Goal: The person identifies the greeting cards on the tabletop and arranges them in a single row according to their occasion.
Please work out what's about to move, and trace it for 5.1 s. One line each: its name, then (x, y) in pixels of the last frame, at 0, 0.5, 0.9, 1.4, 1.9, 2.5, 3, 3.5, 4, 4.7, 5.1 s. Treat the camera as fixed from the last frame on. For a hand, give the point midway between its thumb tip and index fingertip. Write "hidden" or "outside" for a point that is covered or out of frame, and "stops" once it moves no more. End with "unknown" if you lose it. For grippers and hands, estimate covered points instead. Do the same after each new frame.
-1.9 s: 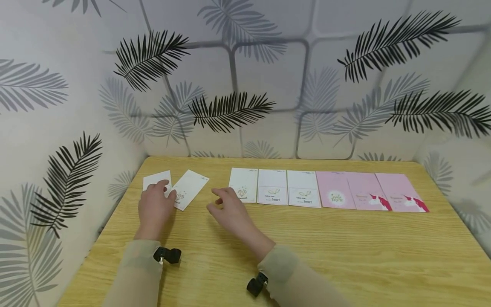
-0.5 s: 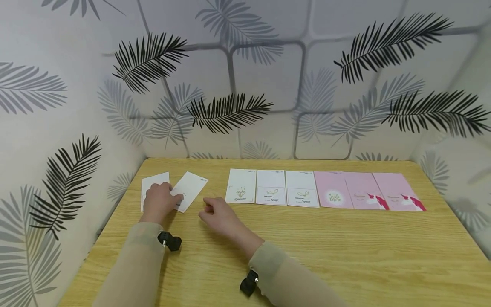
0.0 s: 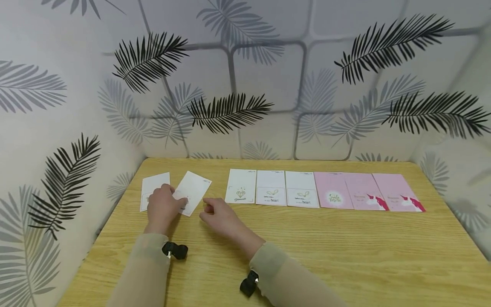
white card with gold diamond design: (191, 193) (195, 198) (193, 197) (200, 188) (208, 183) (209, 181) (210, 183) stops
left hand: (186, 192) (185, 194) (184, 192) (192, 187) (202, 185) (204, 184) (204, 186) (204, 186) (205, 187) (201, 184) (184, 183)
right hand: (207, 202) (207, 203) (207, 204) (216, 199) (223, 193) (221, 194) (220, 195) (218, 197) (218, 199) (219, 198) (215, 195)

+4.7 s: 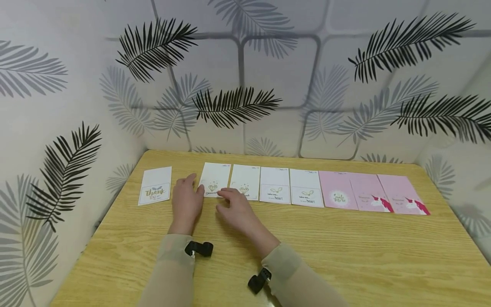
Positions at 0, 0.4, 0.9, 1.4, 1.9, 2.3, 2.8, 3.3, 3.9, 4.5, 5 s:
white card with gold Thank lettering: (155, 185) (155, 185) (155, 185) (156, 185) (156, 185) (156, 186) (156, 186) (156, 187) (164, 189) (166, 190) (170, 192)
left hand: (204, 179) (187, 178) (157, 184) (150, 187) (153, 189) (155, 190) (156, 192) (156, 192) (162, 195) (167, 196) (168, 197)
right hand: (222, 194) (218, 191) (205, 192) (193, 193) (188, 195) (190, 196) stops

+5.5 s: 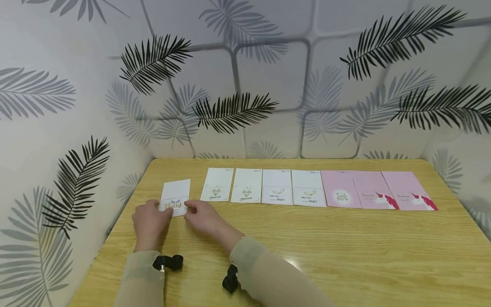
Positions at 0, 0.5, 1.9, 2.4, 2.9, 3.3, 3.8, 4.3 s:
white card with gold Thank lettering: (174, 198) (173, 198) (180, 184) (185, 180) (188, 182) stops
left hand: (172, 202) (173, 203) (174, 188) (179, 182) (183, 184) stops
right hand: (192, 205) (188, 205) (196, 197) (201, 194) (202, 197) stops

